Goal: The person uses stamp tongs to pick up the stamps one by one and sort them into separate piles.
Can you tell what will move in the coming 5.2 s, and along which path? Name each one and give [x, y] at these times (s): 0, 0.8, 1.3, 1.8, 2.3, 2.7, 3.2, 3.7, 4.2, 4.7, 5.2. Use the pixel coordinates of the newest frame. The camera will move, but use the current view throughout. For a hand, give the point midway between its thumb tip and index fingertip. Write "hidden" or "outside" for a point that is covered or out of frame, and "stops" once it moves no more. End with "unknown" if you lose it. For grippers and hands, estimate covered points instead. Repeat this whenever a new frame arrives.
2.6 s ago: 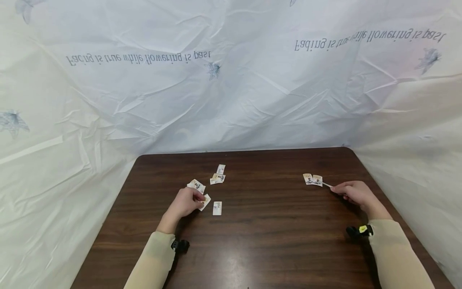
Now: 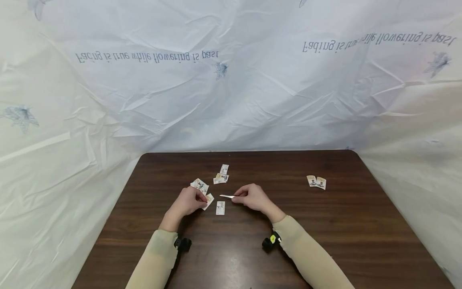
metal stamp tongs: [230, 197] [221, 200] [219, 201] [218, 203] [217, 204] [240, 205] [271, 204] [269, 204] [269, 207] stops
white and orange stamp: [209, 200] [209, 200] [209, 200] [209, 200] [209, 200] [228, 206] [259, 209] stops
left hand: [206, 206] [205, 209] [205, 209] [205, 208] [206, 207] [226, 206] [257, 215] stops
right hand: [234, 200] [224, 203] [221, 206] [220, 208] [221, 208] [245, 207] [277, 207] [276, 206] [275, 211] stops

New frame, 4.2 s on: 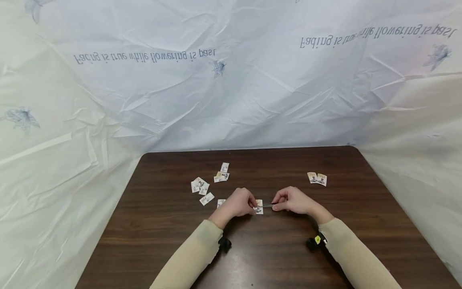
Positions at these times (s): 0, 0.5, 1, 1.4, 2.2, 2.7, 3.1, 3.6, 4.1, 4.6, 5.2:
metal stamp tongs: [269, 206] [270, 207] [269, 207] [270, 207] [280, 202] [301, 194] [321, 190] [326, 190] [326, 191] [328, 190] [274, 184]
white and orange stamp: [258, 207] [259, 207] [259, 206] [259, 206] [268, 200] [289, 189] [309, 184] [313, 185] stops
left hand: [258, 214] [259, 213] [259, 213] [259, 213] [260, 211] [257, 206] [254, 203] [253, 202] [253, 202] [252, 201] [225, 178]
right hand: [275, 209] [275, 211] [276, 211] [276, 211] [286, 207] [307, 198] [327, 194] [332, 195] [335, 196] [336, 196] [281, 187]

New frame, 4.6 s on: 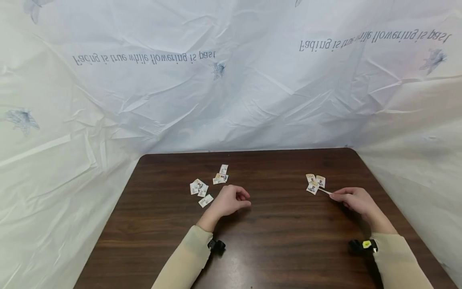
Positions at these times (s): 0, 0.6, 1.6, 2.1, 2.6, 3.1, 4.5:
metal stamp tongs: [327, 192] [273, 185] [235, 181] [233, 179] [233, 180] [238, 182] [266, 202]
white and orange stamp: [222, 178] [222, 178] [223, 179] [223, 178] [223, 179] [227, 180] [257, 195]
left hand: [251, 203] [224, 180] [221, 178] [221, 178] [221, 178] [224, 172] [254, 199]
right hand: [335, 198] [280, 188] [238, 184] [236, 182] [236, 181] [243, 184] [272, 207]

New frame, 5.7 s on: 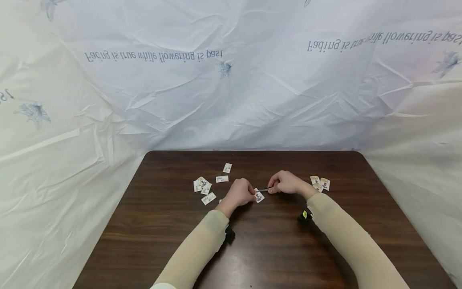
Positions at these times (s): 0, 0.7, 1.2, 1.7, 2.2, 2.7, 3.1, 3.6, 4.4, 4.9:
metal stamp tongs: [266, 189] [269, 193] [272, 199] [271, 200] [272, 202] [271, 203] [272, 203] [293, 199] [338, 197] [339, 198]
white and orange stamp: [258, 196] [260, 195] [262, 198] [262, 199] [262, 199] [262, 199] [262, 199] [282, 193] [326, 191] [328, 192]
left hand: [258, 199] [259, 199] [262, 202] [262, 204] [262, 204] [262, 204] [263, 203] [269, 200] [278, 200] [278, 200]
right hand: [271, 191] [273, 196] [276, 204] [275, 204] [277, 206] [277, 207] [278, 206] [299, 204] [343, 203] [345, 204]

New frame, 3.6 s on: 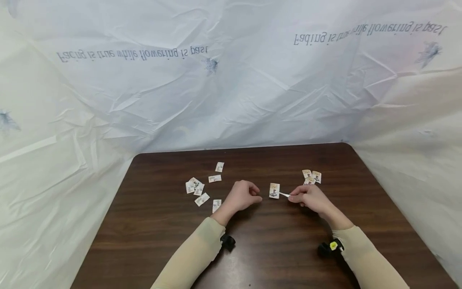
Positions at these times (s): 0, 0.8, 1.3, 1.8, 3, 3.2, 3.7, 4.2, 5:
metal stamp tongs: [286, 195] [329, 190] [331, 191] [334, 192] [236, 186] [221, 189] [206, 187] stops
white and orange stamp: [274, 190] [318, 185] stops
left hand: [262, 198] [271, 197] [271, 197] [271, 197] [195, 185] stops
right hand: [292, 199] [334, 195] [336, 197] [343, 199] [242, 190] [226, 193] [210, 191] [208, 190] [207, 189]

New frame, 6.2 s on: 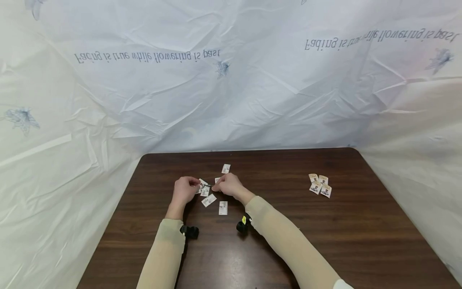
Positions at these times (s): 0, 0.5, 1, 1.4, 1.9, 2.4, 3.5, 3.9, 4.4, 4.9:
metal stamp tongs: [210, 186] [210, 186] [209, 186] [212, 183] [235, 184] [258, 193] [259, 192] [259, 189] [261, 189] [271, 190]
white and orange stamp: [204, 185] [203, 185] [203, 185] [204, 181] [225, 181] [249, 189] [250, 191] [250, 192] [251, 191] [260, 190]
left hand: [199, 186] [201, 186] [201, 186] [199, 182] [219, 183] [248, 190] stops
right hand: [213, 189] [213, 189] [213, 190] [215, 186] [238, 188] [262, 198] [263, 195] [264, 192] [266, 192] [275, 194]

